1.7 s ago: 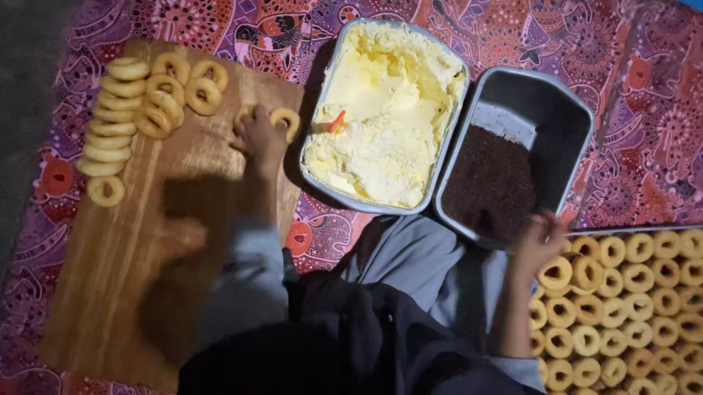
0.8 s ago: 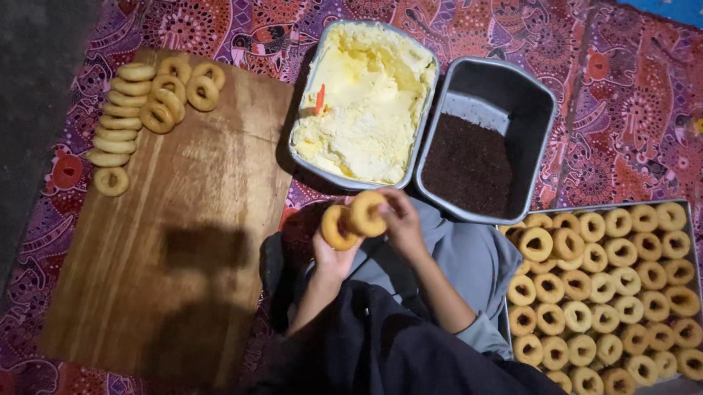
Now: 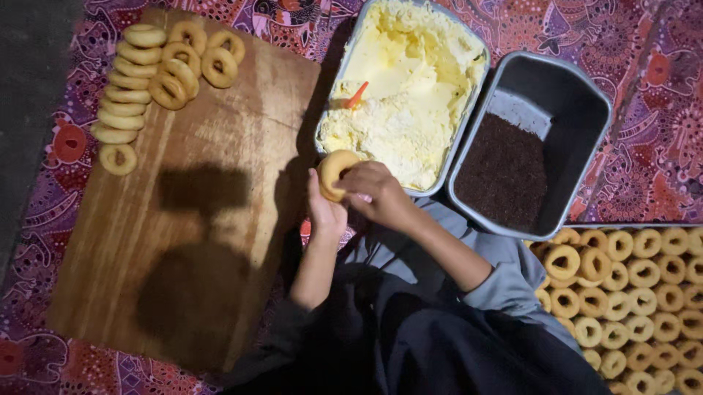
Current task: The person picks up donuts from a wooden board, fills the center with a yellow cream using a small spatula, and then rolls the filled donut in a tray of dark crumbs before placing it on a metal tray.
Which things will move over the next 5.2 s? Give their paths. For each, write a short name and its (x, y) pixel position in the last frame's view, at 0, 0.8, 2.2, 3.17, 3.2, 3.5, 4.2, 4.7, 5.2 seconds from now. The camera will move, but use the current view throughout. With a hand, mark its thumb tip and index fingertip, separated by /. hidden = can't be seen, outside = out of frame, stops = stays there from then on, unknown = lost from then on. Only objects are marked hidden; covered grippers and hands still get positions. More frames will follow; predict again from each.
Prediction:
golden ring donut: (341, 173) (376, 174) (586, 208) hidden hidden hidden hidden hidden hidden
golden ring donut: (331, 184) (343, 178) (567, 204) hidden hidden hidden hidden hidden hidden
pale ring donut: (118, 158) (118, 158) (118, 158) (162, 170) (164, 171) (178, 174) (328, 202) (319, 181) (362, 196)
pale ring donut: (113, 134) (113, 134) hidden (103, 128) (105, 129) (171, 157) (355, 165) (376, 133) (400, 188)
left hand: (308, 173)/(329, 164) (326, 185)/(341, 169) (530, 190)/(531, 186) (92, 122)/(90, 127) (90, 124)/(91, 126) (174, 165)/(165, 152) (307, 189)/(329, 183) (295, 177)/(317, 165) (348, 186)/(365, 173)
right hand: (358, 181)/(352, 167) (381, 197)/(376, 186) (601, 217)/(592, 209) (635, 223)/(659, 224) (631, 216)/(652, 217) (516, 183)/(524, 174) (358, 183)/(355, 164) (355, 161)/(358, 145) (395, 202)/(396, 186)

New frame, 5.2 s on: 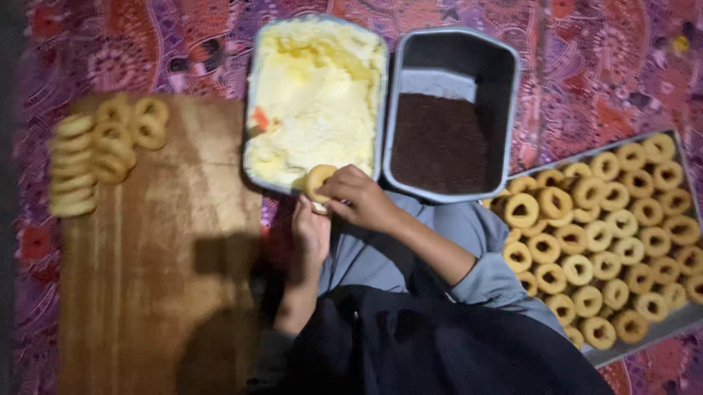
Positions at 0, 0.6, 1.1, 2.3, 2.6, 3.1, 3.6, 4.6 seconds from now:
pale ring donut: (319, 202) (464, 136) (517, 138) hidden hidden hidden hidden hidden
pale ring donut: (323, 182) (466, 151) (470, 144) hidden hidden hidden hidden hidden
golden ring donut: (109, 167) (109, 167) (109, 167) (102, 159) (97, 162) (212, 199) (359, 233) (297, 210)
golden ring donut: (119, 154) (119, 154) (119, 154) (110, 143) (101, 153) (212, 189) (362, 225) (292, 203)
left hand: (301, 198)/(316, 182) (431, 151)/(427, 150) (444, 147)/(454, 145) (107, 152)/(81, 158) (101, 142)/(75, 146) (205, 192)/(196, 196) (347, 228)/(343, 213) (277, 216)/(286, 203)
right hand: (339, 197)/(333, 182) (477, 150)/(474, 139) (489, 146)/(491, 134) (598, 231)/(604, 235) (582, 295)/(586, 298) (544, 336)/(546, 335) (446, 255)/(440, 240) (305, 219)/(296, 198)

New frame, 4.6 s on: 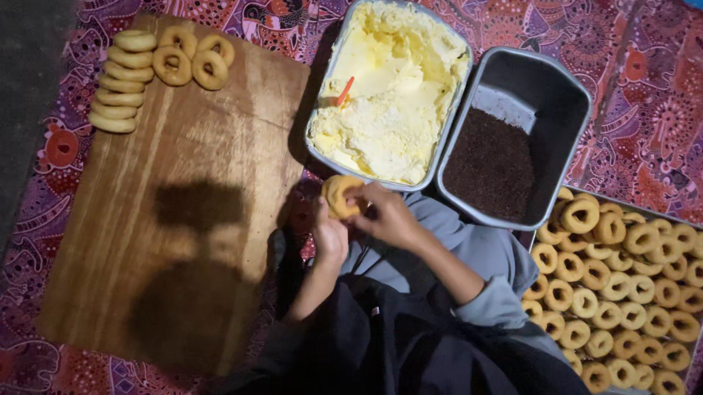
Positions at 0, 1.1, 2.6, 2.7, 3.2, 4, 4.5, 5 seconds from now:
gray tub of dark crumbs: (514, 137) (514, 137) (514, 137) (514, 137) (514, 137) (512, 136) (532, 119) (506, 152)
golden ring donut: (338, 201) (322, 189) (517, 185) (544, 194) (582, 259) hidden hidden hidden
golden ring donut: (347, 195) (330, 178) (513, 179) (522, 184) (561, 245) stops
left hand: (320, 201)/(330, 191) (305, 187)/(314, 171) (474, 177)/(486, 169) (486, 179)/(496, 176) (437, 224)/(434, 210) (428, 236)/(422, 218) (415, 227)/(412, 216) (214, 98)/(186, 90)
right hand: (356, 214)/(354, 192) (346, 187)/(341, 172) (527, 198)/(550, 184) (528, 194)/(536, 183) (565, 250)/(561, 248) (473, 179)/(470, 179) (468, 184)/(464, 179) (478, 208)/(474, 205)

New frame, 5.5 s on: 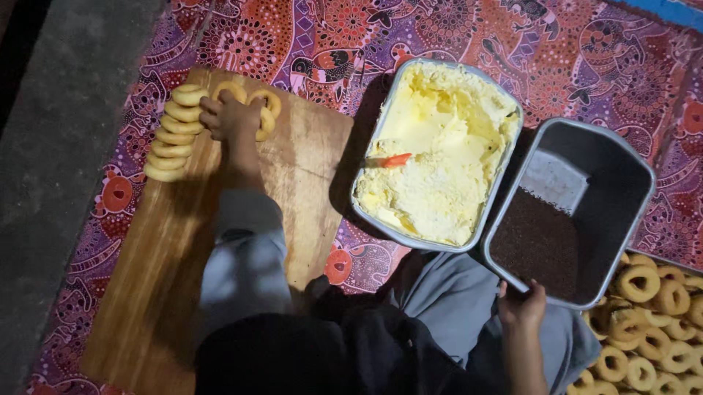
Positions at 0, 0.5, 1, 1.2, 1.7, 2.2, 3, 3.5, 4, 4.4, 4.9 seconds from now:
golden ring donut: (223, 118) (254, 197) (270, 228) stops
golden ring donut: (228, 94) (265, 168) (277, 202) stops
golden ring donut: (264, 104) (292, 184) (308, 217) stops
golden ring donut: (261, 124) (286, 206) (304, 241) stops
pale ring donut: (190, 95) (190, 95) (190, 95) (185, 85) (187, 95) (184, 127) (313, 230) (437, 253) (402, 248) (397, 208) (415, 178)
pale ring donut: (183, 111) (183, 111) (183, 111) (184, 104) (186, 111) (189, 145) (304, 244) (384, 279) (363, 251) (366, 245) (362, 227)
row of overlapping pale donuts: (171, 149) (171, 149) (171, 149) (158, 145) (156, 157) (175, 184) (230, 260) stops
left hand: (261, 103)/(225, 96) (293, 182)/(259, 167) (219, 116)/(163, 81) (212, 120)/(161, 79) (209, 134)/(174, 86) (210, 170)/(186, 137) (317, 256)/(301, 236) (377, 280)/(353, 255) (346, 251)/(352, 238) (345, 229)/(368, 223) (333, 222)/(359, 210)
right hand: (536, 279)/(524, 271) (539, 272)/(526, 267) (537, 273)/(517, 270) (537, 275)/(519, 276) (538, 278)/(520, 277) (538, 275)/(519, 272) (422, 274)/(417, 252) (441, 259)/(443, 240) (400, 262)/(403, 240) (404, 220)/(402, 200) (400, 200)/(401, 182)

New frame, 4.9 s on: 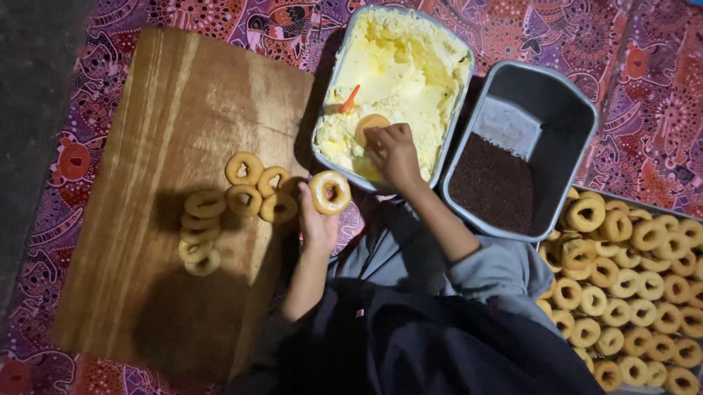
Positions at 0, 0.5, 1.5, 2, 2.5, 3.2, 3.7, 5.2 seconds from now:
golden ring donut: (275, 182) (275, 182) (275, 182) (275, 182) (275, 182) (268, 180) (382, 235) (372, 126)
golden ring donut: (278, 208) (278, 208) (278, 208) (278, 208) (278, 208) (273, 204) (355, 221) (327, 185)
pale ring donut: (373, 132) (365, 150) (523, 200) (536, 199) (594, 262) (601, 262) stops
pale ring donut: (330, 192) (334, 196) (479, 175) (531, 199) (595, 269) hidden hidden hidden
left hand: (300, 187)/(326, 176) (303, 192)/(326, 178) (472, 168)/(476, 168) (506, 188)/(501, 186) (342, 227)/(341, 220) (281, 201)/(269, 181) (360, 231)/(346, 208) (301, 184)/(324, 173)
right hand: (363, 159)/(362, 140) (363, 167)/(362, 148) (538, 205)/(537, 194) (562, 211)/(560, 201) (611, 266)/(603, 267) (478, 229)/(482, 222) (399, 228)/(398, 226) (354, 159)/(355, 146)

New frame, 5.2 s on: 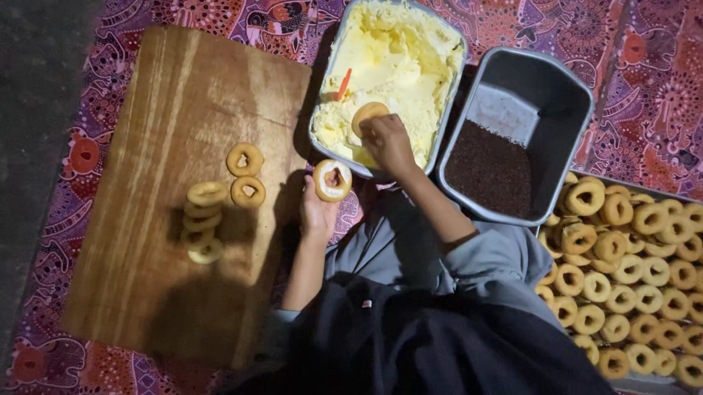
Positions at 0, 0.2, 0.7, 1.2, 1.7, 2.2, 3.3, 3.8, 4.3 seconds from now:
golden ring donut: (247, 192) (247, 192) (247, 192) (247, 192) (247, 192) (247, 192) (325, 211) (337, 198) (335, 187)
golden ring donut: (244, 160) (244, 160) (244, 160) (244, 160) (244, 160) (244, 160) (377, 199) (371, 126) (362, 140)
golden ring donut: (371, 120) (343, 180) (523, 178) (570, 173) (602, 189) (651, 254) hidden hidden hidden
golden ring donut: (332, 180) (331, 186) (456, 182) (499, 162) (582, 187) (644, 260) hidden hidden hidden
left hand: (306, 179)/(328, 168) (312, 177)/(333, 166) (436, 175)/(438, 177) (471, 160)/(477, 159) (509, 168)/(502, 155) (354, 199)/(354, 192) (327, 216)/(331, 198) (312, 196)/(331, 186) (308, 185)/(327, 173)
right hand: (356, 152)/(356, 140) (361, 185)/(357, 175) (492, 180)/(496, 175) (535, 186)/(541, 170) (584, 197)/(578, 189) (640, 250)/(632, 257) (380, 211)/(381, 188) (368, 147)/(367, 131) (355, 162)/(350, 146)

